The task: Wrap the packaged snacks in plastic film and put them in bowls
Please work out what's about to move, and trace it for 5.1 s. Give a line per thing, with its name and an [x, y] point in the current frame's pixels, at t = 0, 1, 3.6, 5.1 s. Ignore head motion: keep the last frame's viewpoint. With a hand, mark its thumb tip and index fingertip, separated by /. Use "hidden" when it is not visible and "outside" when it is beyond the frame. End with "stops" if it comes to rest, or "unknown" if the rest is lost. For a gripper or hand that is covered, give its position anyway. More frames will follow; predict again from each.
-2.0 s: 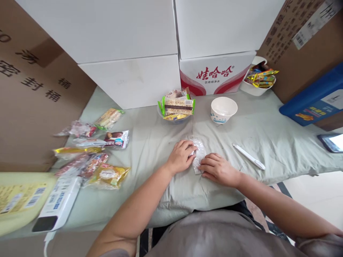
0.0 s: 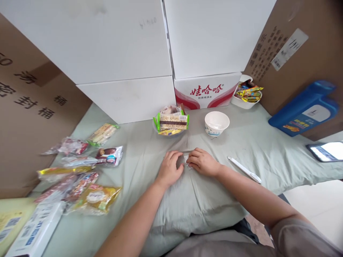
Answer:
white paper bowl: [217, 124] [252, 113] [263, 99] [263, 99]
left hand: [181, 163]/[183, 155] [182, 163]/[185, 160] [197, 176]/[197, 163] unknown
right hand: [188, 165]/[187, 164] [250, 118]/[249, 115] [227, 152]/[228, 149] unknown

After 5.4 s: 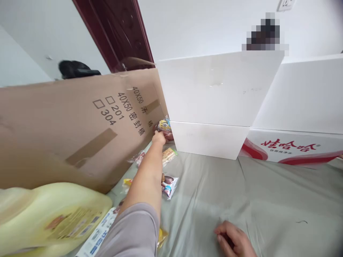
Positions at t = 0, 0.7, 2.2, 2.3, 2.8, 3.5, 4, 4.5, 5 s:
pink plastic bowl: [166, 131] [150, 133] outside outside [185, 189] [182, 167] [183, 167] [203, 161] [281, 195]
bunch of assorted wrapped snacks: [165, 125] [148, 124] [232, 214] [230, 212] [166, 188] [172, 185] [175, 183] [180, 173] [180, 168]
blue snack packets: hidden [156, 124] [240, 229] [236, 223] [180, 189] [179, 186] [177, 185] [180, 179] [179, 179]
left hand: [168, 140]/[165, 135] [143, 149]/[140, 146] outside/[247, 190] outside/[239, 187] [186, 204]/[160, 167] [186, 186]/[181, 153] [186, 180]/[182, 153] [187, 173]/[176, 152] [188, 170]/[175, 153]
right hand: [218, 236]/[216, 240] [220, 235]/[216, 234] [268, 227]/[247, 202] [265, 222]/[244, 195] [173, 172]/[181, 151] [171, 159]/[176, 139] [176, 162]/[181, 141] [200, 163]/[203, 139] [319, 202]/[300, 201]

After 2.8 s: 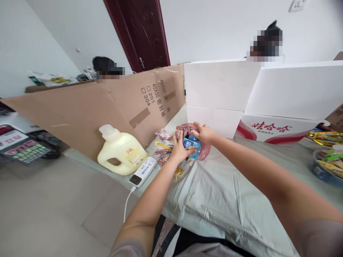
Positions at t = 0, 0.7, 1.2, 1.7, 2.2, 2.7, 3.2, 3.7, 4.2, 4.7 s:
pink plastic bowl: [196, 143] [195, 134] [196, 134] [209, 129] [255, 154] [246, 150] stops
blue snack packets: [192, 146] [191, 147] [190, 147] [191, 145] [190, 145] [197, 149] [195, 149] [245, 196] stops
white pen-shaped cutter: hidden hidden hidden hidden hidden hidden [309, 219] [296, 212] [250, 200] [288, 211]
left hand: [197, 152]/[181, 131] [196, 146]/[194, 126] [196, 143]/[194, 128] [196, 140]/[188, 128] [197, 139]/[188, 129] [200, 143]/[196, 139] [196, 144]/[194, 143] [249, 205]/[248, 193] [240, 204]/[240, 205] [241, 207]/[241, 206]
right hand: [190, 132]/[195, 123] [188, 127]/[191, 117] [191, 129]/[195, 118] [206, 129]/[209, 115] [279, 157]/[269, 159] [268, 173]/[262, 171] [308, 223]/[300, 215] [300, 219]/[292, 210] [261, 209]/[252, 204] [295, 219]/[292, 209]

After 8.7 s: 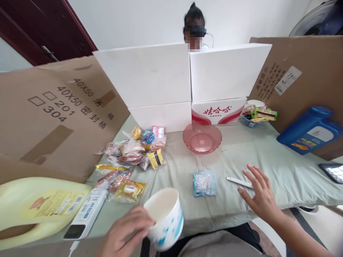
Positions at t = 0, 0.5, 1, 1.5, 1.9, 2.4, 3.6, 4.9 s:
blue snack packets: [204, 183] [206, 182] [205, 184] [203, 180] [205, 184] [206, 182] [216, 181] [223, 182]
white paper bowl: hidden [246, 150] [234, 139] stops
white pen-shaped cutter: [241, 183] [241, 183] [241, 183] [241, 183] [237, 181] [233, 178] hidden [254, 182]
right hand: [241, 190]/[242, 173] [247, 163]/[245, 160] [237, 165]/[233, 160] [211, 205]/[203, 194] [240, 182]/[236, 179] [237, 180]/[232, 176] [240, 173]/[239, 171] [230, 186]/[219, 176]

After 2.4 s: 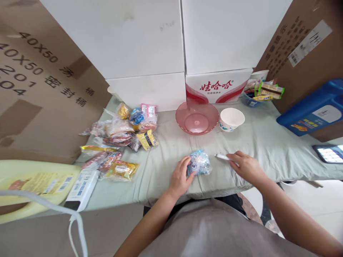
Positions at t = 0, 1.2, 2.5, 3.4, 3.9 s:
blue snack packets: [199, 163] [209, 162] [216, 162] [196, 123] [196, 123]
clear plastic film: [201, 163] [192, 161] [202, 166] [196, 168] [201, 168]
white pen-shaped cutter: [226, 158] hidden [247, 163] stops
left hand: [193, 171]/[191, 159] [165, 162]/[166, 162] [197, 175]/[194, 158] [187, 172]/[178, 156] [180, 194]/[184, 192]
right hand: [230, 161]/[226, 157] [234, 154]/[233, 152] [223, 166]/[212, 157] [211, 179]/[206, 165] [232, 188]/[226, 184]

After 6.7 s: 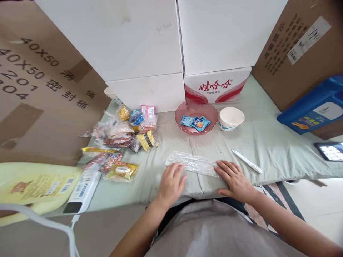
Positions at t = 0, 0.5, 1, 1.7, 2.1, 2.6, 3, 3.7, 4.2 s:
clear plastic film: [193, 164] [202, 168] [195, 162] [195, 158] [197, 161] [196, 161] [195, 160] [216, 137] [231, 121]
white pen-shaped cutter: [248, 161] [248, 161] [248, 161] [248, 161] [248, 161] [248, 161] [248, 161] [248, 161] [239, 158]
left hand: [185, 177]/[184, 166] [203, 194]/[207, 181] [195, 176]/[194, 165] [192, 162]/[196, 160] [193, 166]/[198, 158] [194, 162]/[195, 163] [193, 162]/[195, 157] [190, 161]/[194, 160] [157, 132]/[159, 122]
right hand: [218, 189]/[214, 168] [219, 181]/[214, 181] [193, 151]/[192, 147] [201, 177]/[198, 170] [199, 168]/[195, 168] [194, 155]/[195, 155] [200, 159]/[196, 157] [229, 124]/[226, 122] [239, 160]/[239, 155]

